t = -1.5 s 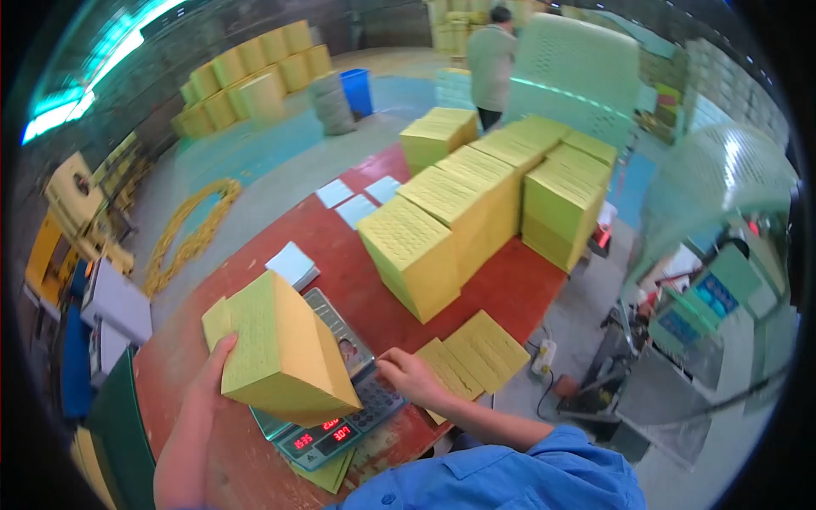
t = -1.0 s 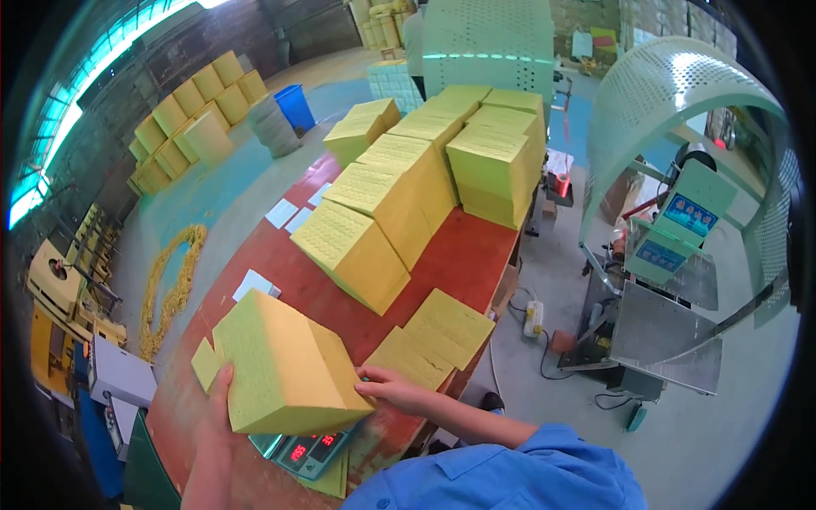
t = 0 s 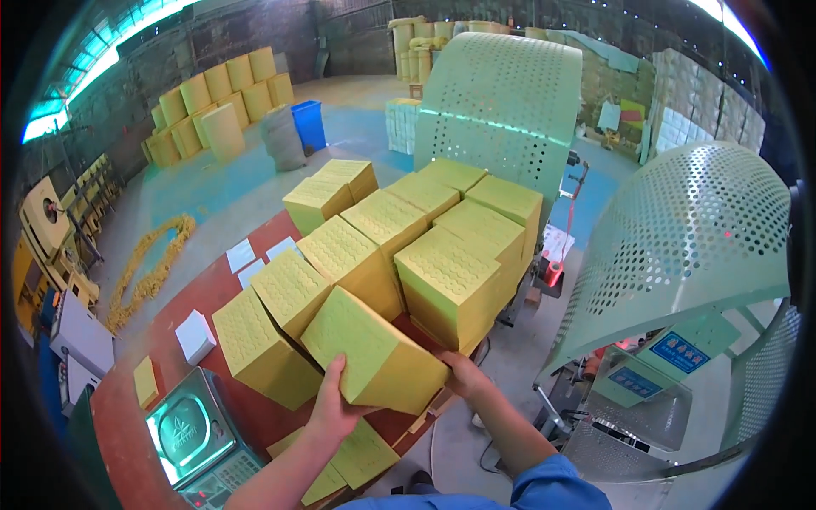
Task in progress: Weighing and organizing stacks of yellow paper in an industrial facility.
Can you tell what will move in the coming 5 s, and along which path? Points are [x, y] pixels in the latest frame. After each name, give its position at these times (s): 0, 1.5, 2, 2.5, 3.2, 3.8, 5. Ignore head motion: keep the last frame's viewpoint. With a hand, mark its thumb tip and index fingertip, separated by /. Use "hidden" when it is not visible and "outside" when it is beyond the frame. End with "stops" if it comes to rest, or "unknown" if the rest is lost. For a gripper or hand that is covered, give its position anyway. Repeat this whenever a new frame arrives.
tall stack of yellow paper: [372, 354] [392, 342] stops
left hand: [341, 356]/[362, 353] outside outside outside unknown
right hand: [432, 356]/[422, 353] outside outside outside outside outside outside

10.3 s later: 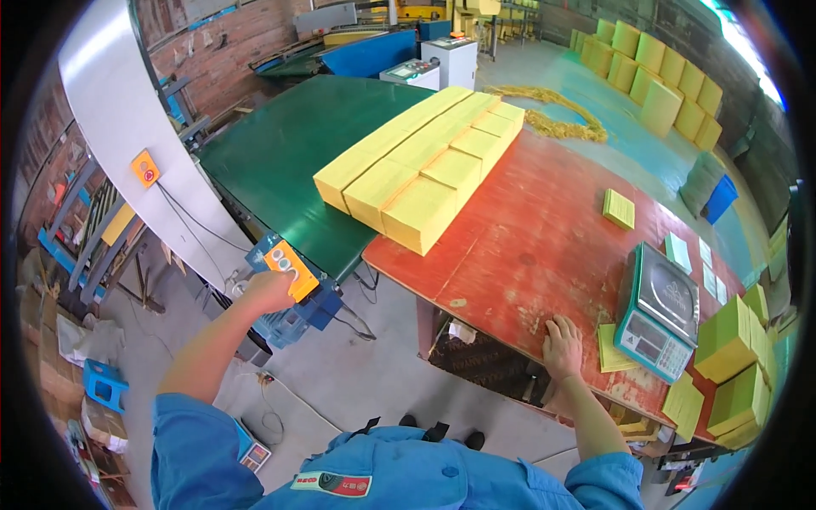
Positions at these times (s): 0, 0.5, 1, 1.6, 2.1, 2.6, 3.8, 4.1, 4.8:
block of yellow paper: [418, 217] [418, 217] [418, 217] [418, 217] [485, 221] [525, 285] [694, 265] [684, 273] [676, 289]
block of yellow paper: [453, 176] [453, 176] [453, 176] [453, 176] [453, 176] [453, 176] [453, 176] [453, 176] [505, 193]
left hand: [286, 300]/[288, 284] [294, 300]/[299, 283] [292, 303]/[295, 287] [326, 266]/[328, 241] [464, 233]/[454, 203] [496, 309]/[500, 271] [662, 264]/[668, 265] [629, 291]/[637, 303] [478, 215]/[471, 182]
right hand: [548, 339]/[550, 323] [553, 340]/[554, 324] [556, 339]/[557, 323] [546, 341]/[549, 325] [542, 347]/[544, 328] [493, 382]/[493, 371] [685, 290]/[698, 263] [676, 312]/[685, 284] [598, 321]/[612, 294]

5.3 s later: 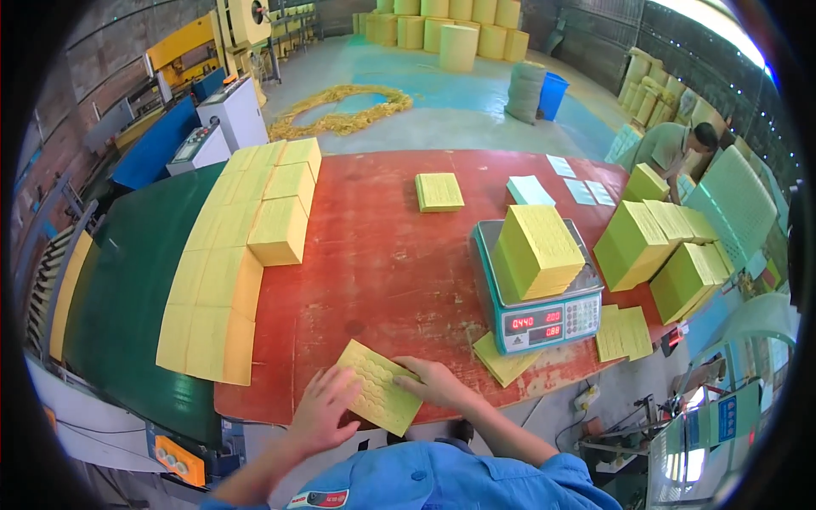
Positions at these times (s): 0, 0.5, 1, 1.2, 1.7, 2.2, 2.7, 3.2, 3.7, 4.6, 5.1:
block of yellow paper: [380, 388] [367, 412] [418, 436] [442, 409] [559, 202] [559, 208] [557, 211] [544, 212] [550, 213] stops
left hand: [352, 430]/[360, 396] [329, 448]/[346, 425] [399, 469]/[391, 448] [418, 451]/[416, 420] [536, 188]/[521, 192] [545, 194]/[522, 203] [540, 195]/[517, 207] [499, 213]/[487, 219] [467, 230]/[460, 225] [363, 377]/[340, 363] [355, 371]/[336, 359]
right hand: [396, 380]/[396, 355] [394, 417]/[398, 396] [453, 422]/[438, 406] [493, 384]/[470, 375] [571, 203]/[552, 208] [564, 215]/[549, 219] [561, 219]/[545, 220] [563, 224]/[545, 219] [565, 236]/[552, 227] [563, 359]/[563, 358] [560, 355]/[560, 351]

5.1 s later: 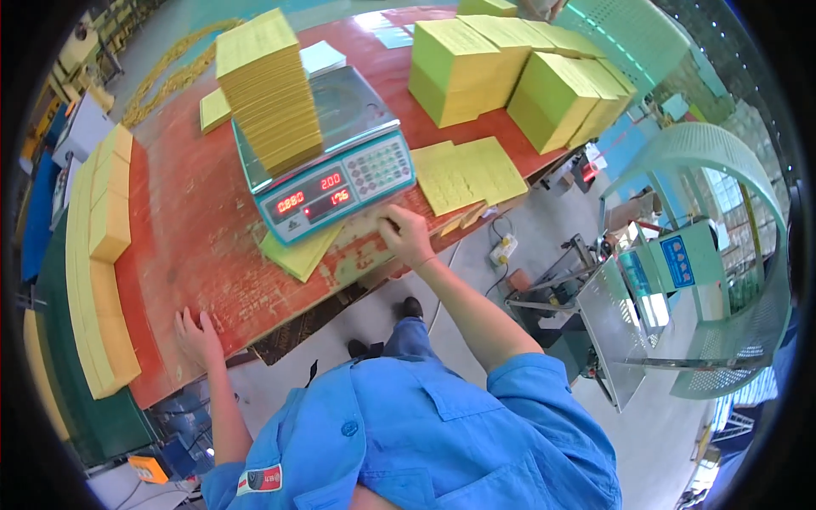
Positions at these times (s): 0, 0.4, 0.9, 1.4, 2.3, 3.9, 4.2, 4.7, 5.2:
thin sheaf of yellow paper: [491, 170] [491, 170] [492, 172] [526, 166] [265, 7] [452, 173] [447, 179] [475, 186] [473, 171]
thin sheaf of yellow paper: [442, 178] [442, 178] [442, 178] [442, 178] [442, 178] [442, 178] [447, 182] [475, 188] [474, 172]
left hand: [200, 313]/[184, 309] [344, 261]/[342, 239] [476, 232]/[469, 227] [496, 173]/[499, 166] [222, 9]/[231, 20] [418, 215]/[408, 206] [433, 208]/[421, 194] [465, 225]/[458, 216] [457, 179]/[456, 170]
right hand: [384, 222]/[382, 218] [400, 232]/[394, 233] [516, 193]/[508, 196] [537, 189]/[536, 180] [321, 5]/[312, 3] [480, 183]/[473, 180] [475, 189]/[468, 182] [505, 206]/[498, 208] [490, 183]/[487, 172]

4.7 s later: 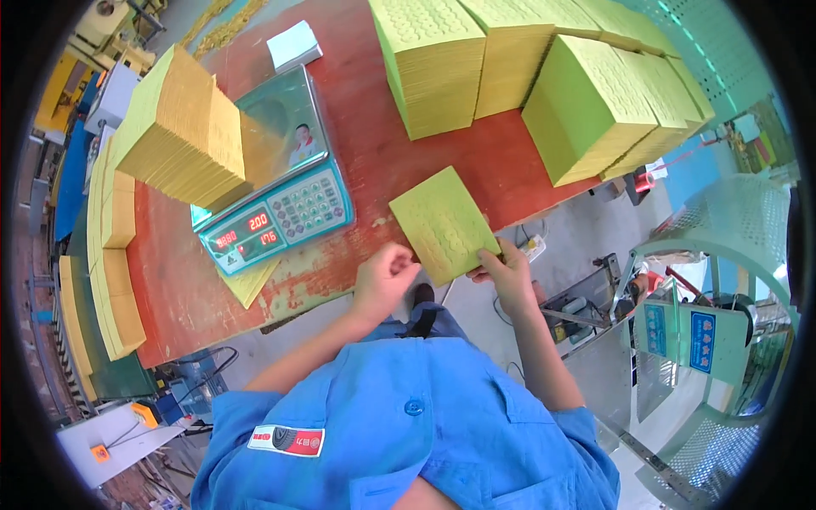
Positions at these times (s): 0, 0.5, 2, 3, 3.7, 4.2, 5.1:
thin sheaf of yellow paper: [444, 224] [427, 217] [405, 217] stops
thin sheaf of yellow paper: [444, 227] [427, 220] [405, 219] stops
thin sheaf of yellow paper: [250, 283] [250, 283] [250, 283] [262, 326] [219, 304] [212, 294] [168, 86]
left hand: [419, 273]/[415, 259] [398, 230]/[400, 216] [229, 279]/[223, 274] [246, 342]/[257, 342] [212, 318]/[209, 306] [207, 308]/[211, 303] [137, 105]/[140, 116]
right hand: [482, 253]/[477, 251] [461, 225]/[460, 210] [457, 207]/[455, 189] [303, 344]/[297, 334] [244, 295]/[232, 288] [241, 292]/[235, 282] [178, 69]/[189, 62]

